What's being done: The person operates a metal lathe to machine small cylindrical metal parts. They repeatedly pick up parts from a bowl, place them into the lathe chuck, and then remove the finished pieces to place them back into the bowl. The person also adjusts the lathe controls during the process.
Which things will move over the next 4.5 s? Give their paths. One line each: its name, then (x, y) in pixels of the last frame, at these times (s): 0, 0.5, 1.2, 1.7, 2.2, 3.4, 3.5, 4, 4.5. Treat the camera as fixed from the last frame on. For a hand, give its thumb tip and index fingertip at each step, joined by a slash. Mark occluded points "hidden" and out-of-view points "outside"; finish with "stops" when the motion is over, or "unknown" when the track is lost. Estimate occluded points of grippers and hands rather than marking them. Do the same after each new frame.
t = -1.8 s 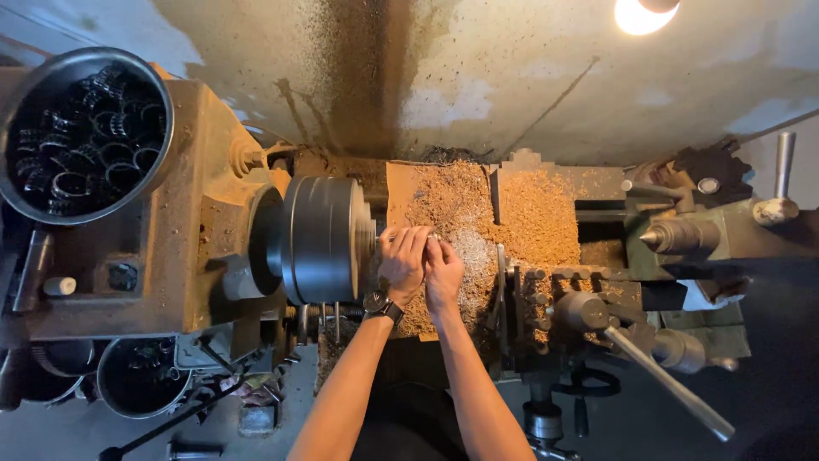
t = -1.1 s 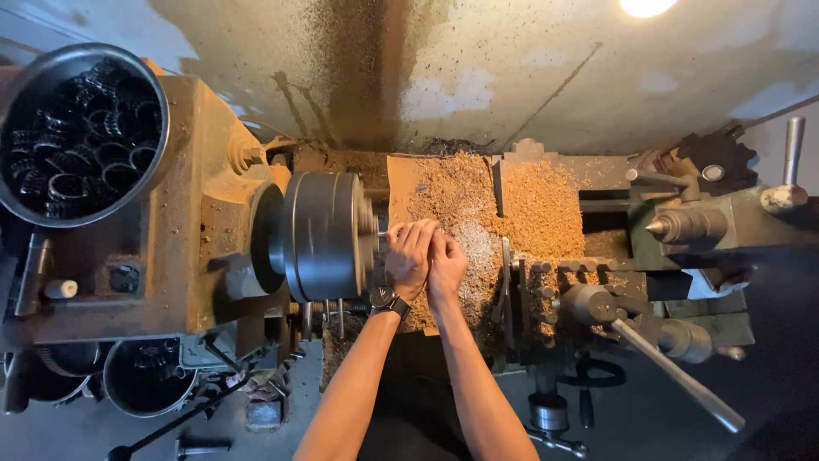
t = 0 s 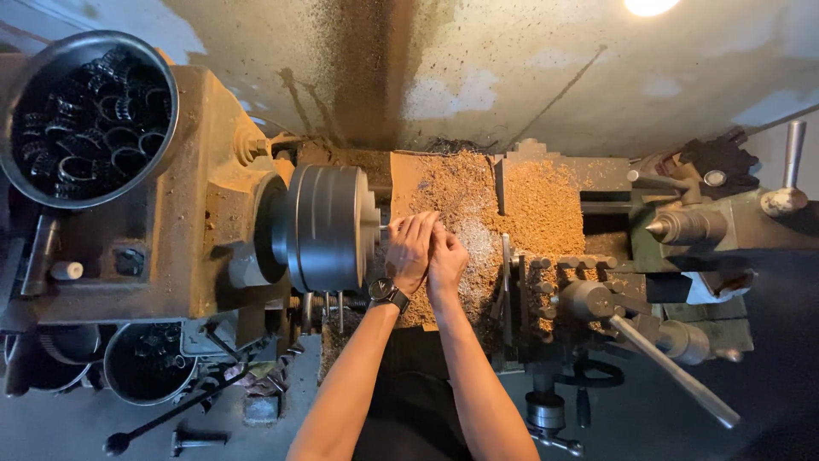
left hand: (433, 230)/(434, 211) (432, 229)/(432, 212) (434, 228)/(435, 212) (434, 227)/(435, 210) (436, 228)/(436, 210) (434, 228)/(437, 211) (434, 226)/(436, 211) (435, 227)/(434, 211) (425, 254)/(426, 228)

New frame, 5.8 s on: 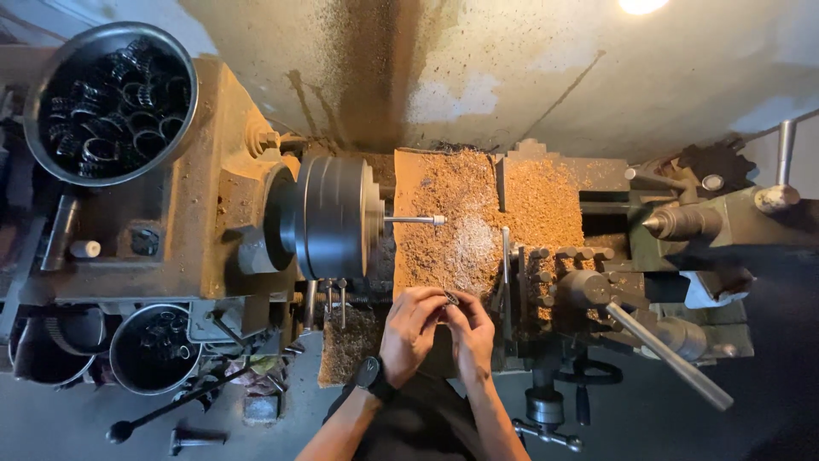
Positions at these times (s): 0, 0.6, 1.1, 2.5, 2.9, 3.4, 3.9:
small ridged metal ring: (450, 298) hidden hidden hidden hidden (436, 218) hidden
left hand: (440, 314)/(443, 296) (434, 226)/(436, 209) (434, 221)/(435, 208) stops
right hand: (455, 307)/(454, 292) (440, 226)/(435, 219) (440, 221)/(433, 220) (442, 222)/(434, 221) (441, 218)/(431, 222) (440, 219)/(432, 216) (441, 217)/(432, 215)

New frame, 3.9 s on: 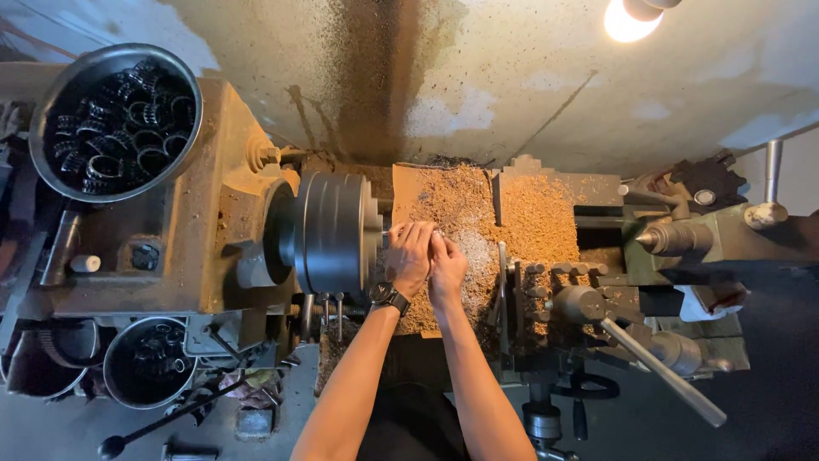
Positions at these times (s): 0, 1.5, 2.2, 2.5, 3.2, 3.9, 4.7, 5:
small ridged metal ring: hidden hidden (459, 269) (457, 314) (224, 393) hidden hidden hidden
small ridged metal ring: hidden hidden hidden hidden hidden hidden (264, 244) (407, 333)
left hand: (433, 236)/(434, 223) (431, 237)/(432, 225) (435, 310)/(437, 288) (425, 341)/(421, 325) (226, 397)/(220, 392) outside (266, 235)/(271, 229) (402, 327)/(408, 332)
right hand: (439, 235)/(430, 233) (437, 232)/(428, 237) (460, 257)/(457, 255) (448, 323)/(464, 298) (432, 347)/(431, 325) (416, 326)/(417, 304) (413, 334)/(417, 310) (405, 356)/(416, 309)

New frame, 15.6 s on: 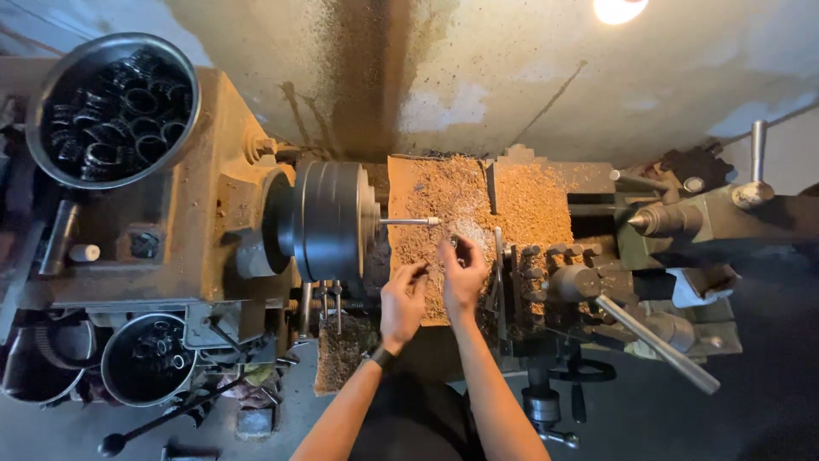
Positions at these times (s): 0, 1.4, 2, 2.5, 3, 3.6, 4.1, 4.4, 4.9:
small ridged metal ring: (459, 248) (436, 234) hidden hidden hidden hidden (432, 222) hidden hidden
left hand: (424, 278)/(427, 263) (430, 253)/(426, 224) (430, 226)/(431, 211) stops
right hand: (450, 241)/(453, 237) (447, 236)/(447, 228) (435, 225)/(432, 222) stops

